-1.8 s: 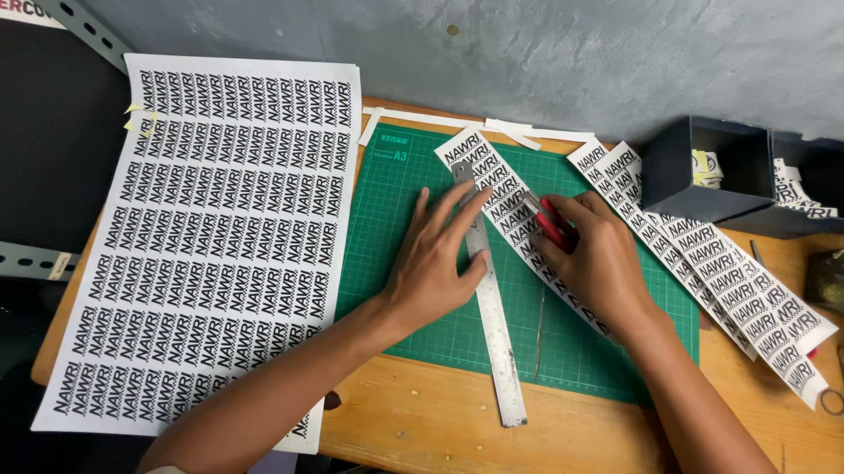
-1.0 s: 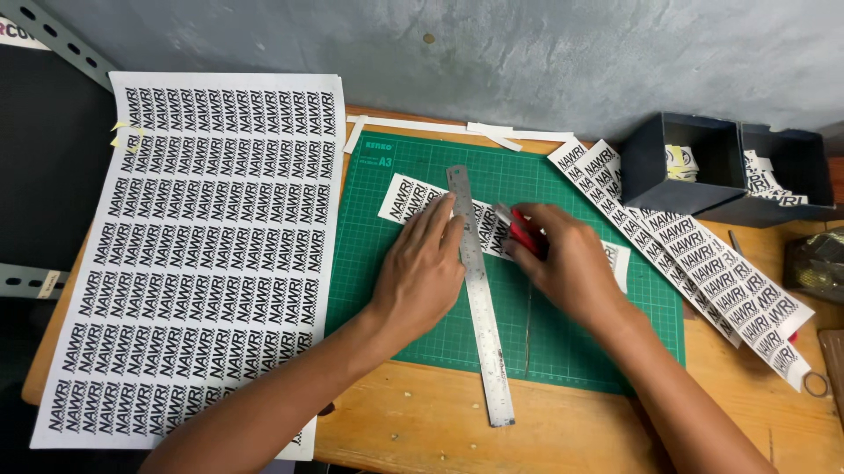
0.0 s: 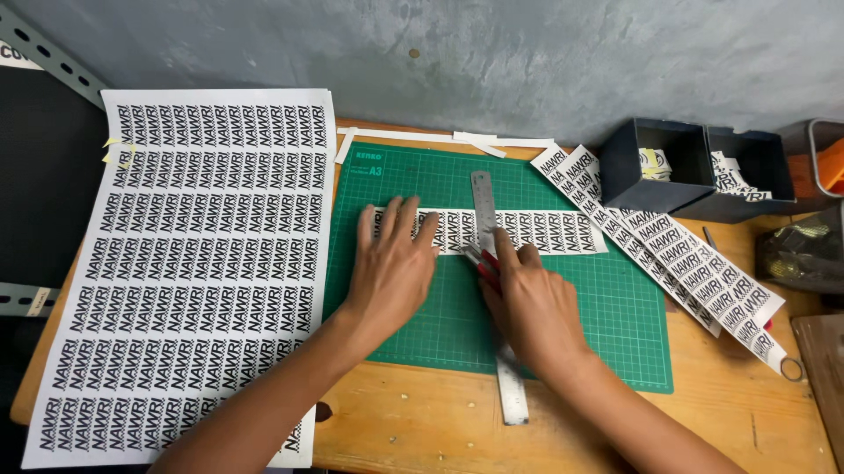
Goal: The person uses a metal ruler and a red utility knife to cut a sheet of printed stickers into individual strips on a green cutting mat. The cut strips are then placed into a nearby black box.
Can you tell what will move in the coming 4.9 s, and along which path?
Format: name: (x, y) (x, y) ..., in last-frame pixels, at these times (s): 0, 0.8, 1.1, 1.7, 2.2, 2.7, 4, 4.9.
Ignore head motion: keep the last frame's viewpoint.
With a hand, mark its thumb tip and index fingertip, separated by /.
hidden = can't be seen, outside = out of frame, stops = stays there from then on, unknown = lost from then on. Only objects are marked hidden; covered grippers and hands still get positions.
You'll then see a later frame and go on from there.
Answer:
metal ruler: (498, 298) (528, 301) (534, 301) (558, 307) (553, 305) (560, 289) (533, 308) (541, 313)
red utility knife: (488, 267) (529, 253) (547, 262) (562, 259) (561, 260) (578, 253) (563, 256) (565, 260)
NAWRI sticker strip: (485, 232) (468, 242) (460, 252) (468, 268) (469, 267) (480, 259) (423, 274) (434, 281)
left hand: (432, 254)/(435, 217) (383, 235)/(405, 209) (418, 244)/(438, 220) (492, 293)/(478, 254) (493, 291)/(478, 253) (495, 289)/(479, 246) (509, 313)/(523, 272) (538, 312)/(529, 259)
right hand: (487, 284)/(498, 231) (528, 275)/(524, 224) (541, 283)/(541, 239) (547, 278)/(546, 242) (543, 279)/(542, 245) (556, 267)/(559, 233) (546, 269)/(559, 229) (553, 279)/(548, 235)

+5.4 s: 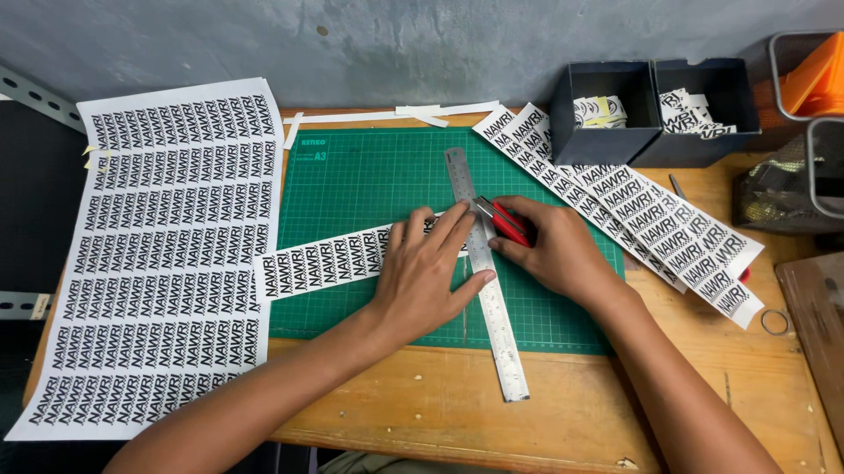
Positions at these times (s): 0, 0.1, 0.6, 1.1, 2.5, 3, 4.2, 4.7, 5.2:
red utility knife: (505, 221) (505, 222) (507, 225) (508, 227) (510, 227) (510, 226) (510, 227) (510, 227) (523, 214)
right hand: (494, 243)/(490, 199) (494, 243)/(491, 199) (497, 246)/(491, 201) (497, 242)/(490, 205) (497, 242)/(490, 205) (502, 243)/(492, 205) (501, 243)/(489, 206) (501, 244)/(490, 205) (517, 244)/(527, 196)

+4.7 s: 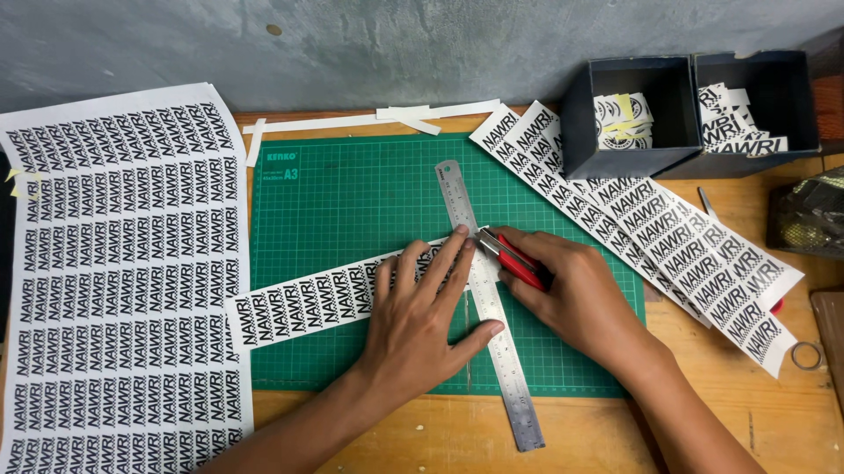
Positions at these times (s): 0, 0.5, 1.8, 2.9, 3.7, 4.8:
red utility knife: (514, 259) (529, 242) (535, 235) stops
right hand: (505, 278)/(490, 232) (523, 277)/(533, 219) (530, 262)/(539, 214) stops

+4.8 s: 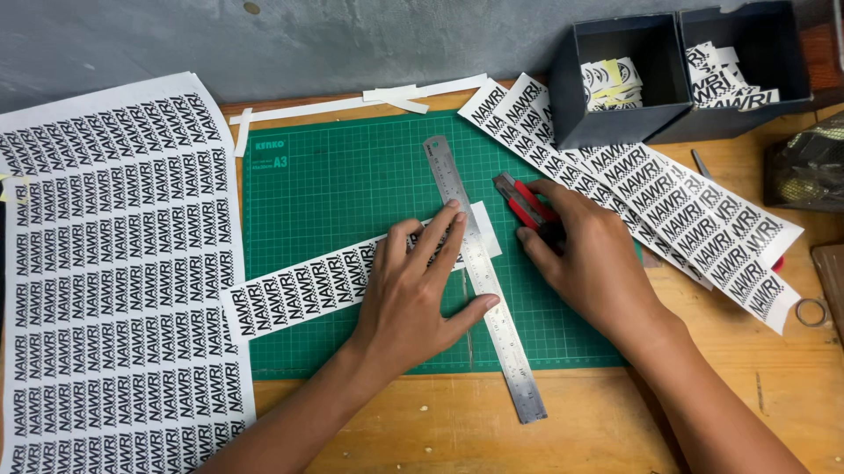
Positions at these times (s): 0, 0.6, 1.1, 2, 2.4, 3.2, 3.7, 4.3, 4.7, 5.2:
red utility knife: (526, 205) (527, 206) (526, 205) (526, 205) (526, 205) (526, 204) (525, 204) (519, 212) (490, 229) (481, 226)
NAWRI sticker strip: (361, 273) (362, 272) (362, 272) (361, 273) (361, 272) (361, 272) (361, 272) (356, 273) (345, 275) (345, 276)
right hand: (526, 236)/(531, 190) (527, 236)/(530, 189) (526, 235)/(529, 190) (527, 236)/(530, 190) (526, 235)/(530, 189) (526, 236)/(530, 190) (526, 235)/(531, 189) (529, 253)/(521, 193) (503, 273)/(494, 211) (506, 269)/(487, 208)

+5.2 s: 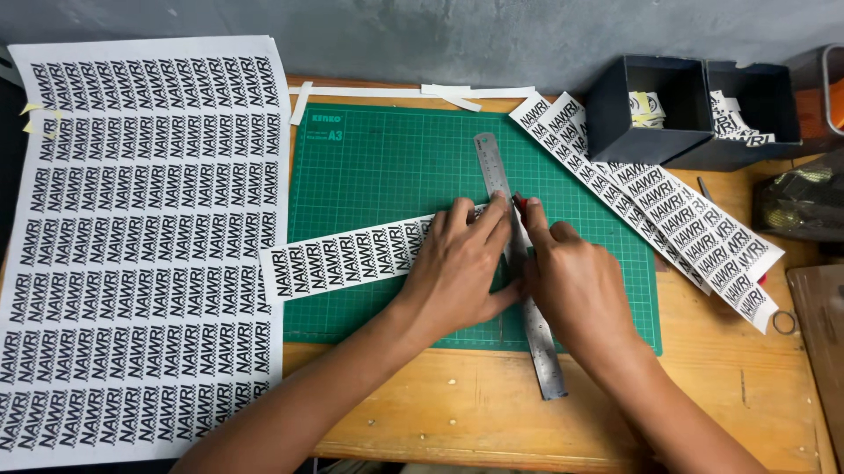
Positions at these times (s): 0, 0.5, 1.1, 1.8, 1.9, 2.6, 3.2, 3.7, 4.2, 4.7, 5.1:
metal ruler: (518, 266) (517, 266) (498, 274) (499, 276) (499, 276) (499, 276) (499, 276) (498, 274) (499, 276) (501, 275) (509, 270)
red utility knife: (524, 219) (539, 276) (564, 188) (554, 209) (549, 211) (616, 216) (557, 224) (570, 189) (564, 198) (547, 207) (543, 219)
small white paper offcut: hidden (541, 224) (536, 217) (530, 225) (527, 224) (528, 208) (496, 216) (461, 109) stops
left hand: (528, 294)/(504, 216) (530, 283)/(504, 217) (504, 294)/(485, 219) (508, 256)/(511, 216) (504, 253)/(511, 218) (519, 234)/(518, 195) (485, 228)/(491, 199) (496, 277)/(480, 212) (496, 263)/(477, 202) (520, 279)/(488, 213) (519, 284)/(500, 218)
right hand: (542, 260)/(531, 203) (557, 321)/(548, 260) (549, 222)/(562, 191) (550, 231)/(560, 219) (541, 233)/(561, 223) (542, 241)/(590, 231) (516, 251)/(539, 247) (549, 216)/(552, 210) (530, 226)/(557, 215) (522, 243)/(546, 217) (520, 242)/(545, 225)

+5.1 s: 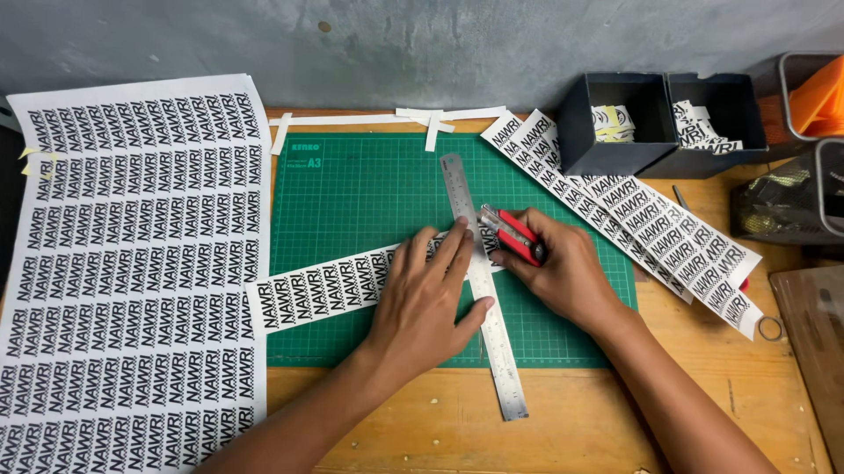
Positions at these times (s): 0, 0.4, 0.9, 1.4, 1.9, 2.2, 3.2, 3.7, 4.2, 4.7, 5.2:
red utility knife: (513, 236) (512, 234) (511, 235) (514, 235) (515, 235) (515, 235) (516, 236) (540, 214) (535, 219) stops
right hand: (492, 259)/(515, 241) (500, 261)/(521, 245) (499, 259)/(521, 245) (510, 267)/(529, 251) (509, 267)/(528, 252) (507, 268)/(527, 252) (505, 267)/(528, 253) (503, 240)/(532, 238) (499, 250)/(526, 244) stops

